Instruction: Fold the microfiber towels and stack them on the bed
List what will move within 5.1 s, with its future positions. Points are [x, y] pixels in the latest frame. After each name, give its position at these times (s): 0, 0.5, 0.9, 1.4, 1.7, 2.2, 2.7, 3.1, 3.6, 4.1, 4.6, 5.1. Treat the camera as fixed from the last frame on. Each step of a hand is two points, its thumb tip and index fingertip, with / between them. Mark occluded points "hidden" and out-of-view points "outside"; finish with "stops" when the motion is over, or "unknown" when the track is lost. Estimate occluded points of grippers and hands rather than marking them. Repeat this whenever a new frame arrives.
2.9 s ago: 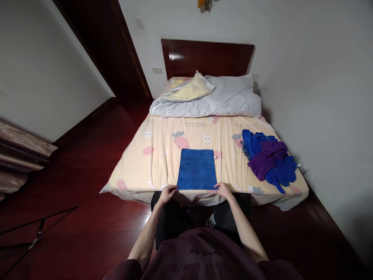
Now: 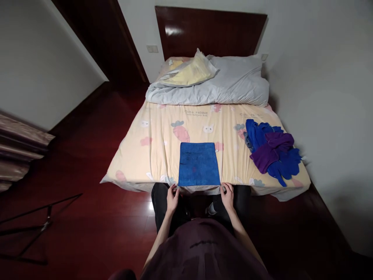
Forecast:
left hand: [178, 188]/[176, 184] [180, 182]/[178, 183] [179, 185]/[180, 182] [180, 182]/[180, 181] [180, 180]/[180, 179] [180, 173]/[180, 175] [180, 172]/[180, 176] [180, 172]/[180, 176] [180, 179]/[179, 171] [180, 183]/[185, 172] stops
right hand: [222, 186]/[222, 183] [217, 182]/[221, 183] [217, 186]/[216, 184] [216, 182]/[215, 180] [215, 179]/[215, 177] [216, 174]/[217, 177] [217, 172]/[216, 176] [216, 172]/[216, 175] [220, 178]/[220, 171] [214, 182]/[211, 174] [217, 180]/[213, 171] [217, 178]/[215, 171]

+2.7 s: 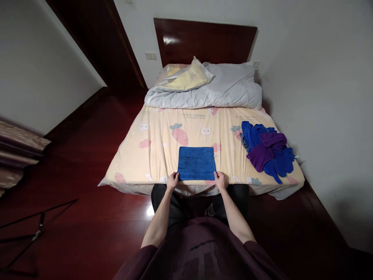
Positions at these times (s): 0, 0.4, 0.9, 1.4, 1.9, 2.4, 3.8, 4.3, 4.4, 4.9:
left hand: [179, 173]/[179, 176] [179, 173]/[179, 176] [179, 179]/[178, 171] [180, 183]/[184, 172] [178, 182]/[184, 171] [179, 181]/[183, 174] [177, 177]/[178, 177] stops
right hand: [215, 172]/[214, 176] [214, 172]/[214, 174] [218, 176]/[218, 170] [212, 181]/[209, 174] [216, 180]/[212, 171] [215, 177]/[213, 171] stops

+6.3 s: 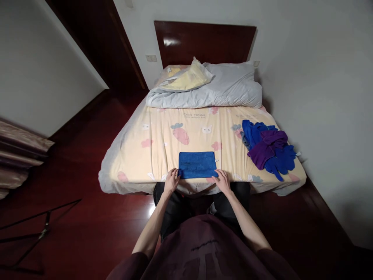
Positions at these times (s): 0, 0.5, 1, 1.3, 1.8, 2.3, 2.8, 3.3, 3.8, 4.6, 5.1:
left hand: [180, 176]/[180, 170] [181, 178]/[187, 169] [180, 176]/[184, 171] [181, 173]/[182, 173] [180, 172]/[180, 176] [181, 172]/[179, 167] [182, 178]/[187, 167] [180, 178]/[187, 171] [181, 172]/[181, 173] [181, 169]/[179, 173] [187, 171]/[187, 174]
right hand: [215, 177]/[214, 170] [214, 177]/[210, 168] [217, 175]/[214, 171] [215, 172]/[216, 173] [216, 170]/[217, 175] [218, 172]/[218, 169] [214, 175]/[210, 168] [218, 177]/[212, 171] [217, 171]/[217, 173] stops

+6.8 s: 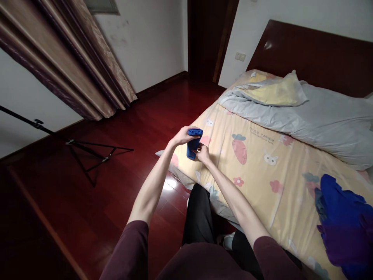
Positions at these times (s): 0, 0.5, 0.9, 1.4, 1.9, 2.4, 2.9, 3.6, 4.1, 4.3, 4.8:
small blue microfiber towel: [194, 143] [194, 143] [193, 142] [204, 143] stops
purple microfiber towel: [347, 243] [347, 243] [347, 243] [347, 243] [347, 243] [369, 244] [287, 232] [275, 232] [248, 235] stops
left hand: [199, 137]/[200, 132] [197, 142]/[195, 137] [195, 140]/[192, 130] [194, 202]/[193, 192] [202, 215]/[202, 205] [202, 225]/[201, 216] [237, 229]/[240, 217] [230, 226]/[230, 221] [223, 222]/[219, 217] [213, 205]/[205, 202] [196, 189]/[189, 179]
right hand: [192, 150]/[194, 145] [192, 151]/[193, 145] [191, 150]/[194, 141] [243, 198]/[244, 192] [342, 279]/[340, 273] [333, 256]/[326, 250] [236, 227]/[233, 221] [254, 241]/[252, 238] [292, 263]/[290, 257] outside/[327, 277] outside

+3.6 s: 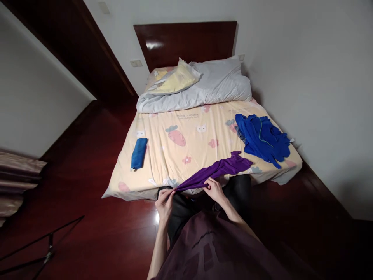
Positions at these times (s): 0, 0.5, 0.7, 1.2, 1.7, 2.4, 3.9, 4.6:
purple microfiber towel: [216, 170] [194, 186] [185, 187] [185, 187] [188, 172] [191, 174] [193, 158] [191, 158]
left hand: [174, 192]/[175, 189] [146, 194]/[144, 193] [118, 190]/[115, 193] [105, 191]/[100, 189] [113, 174]/[110, 172] [122, 153]/[122, 155] [149, 185]/[152, 184] [174, 168]/[171, 162]
right hand: [206, 187]/[204, 186] [228, 178]/[225, 177] [240, 172]/[238, 170] [257, 170]/[255, 169] [261, 149]/[259, 146] [254, 132]/[255, 131] [245, 174]/[243, 173] [189, 167]/[188, 159]

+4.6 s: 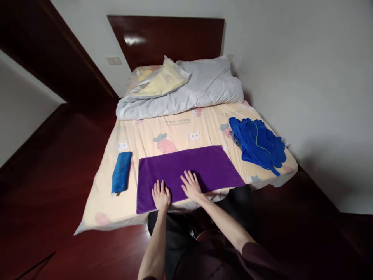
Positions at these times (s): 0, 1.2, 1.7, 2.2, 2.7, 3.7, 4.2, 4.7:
left hand: [166, 188]/[162, 180] [164, 189]/[161, 180] [152, 189]/[149, 183] [160, 184]/[157, 177] stops
right hand: [183, 186]/[182, 176] [226, 170]/[226, 162] [224, 169]/[225, 162] [166, 178]/[165, 169] [205, 158]/[205, 151] [212, 147]/[212, 143] [216, 150]/[216, 144] [225, 157]/[226, 151]

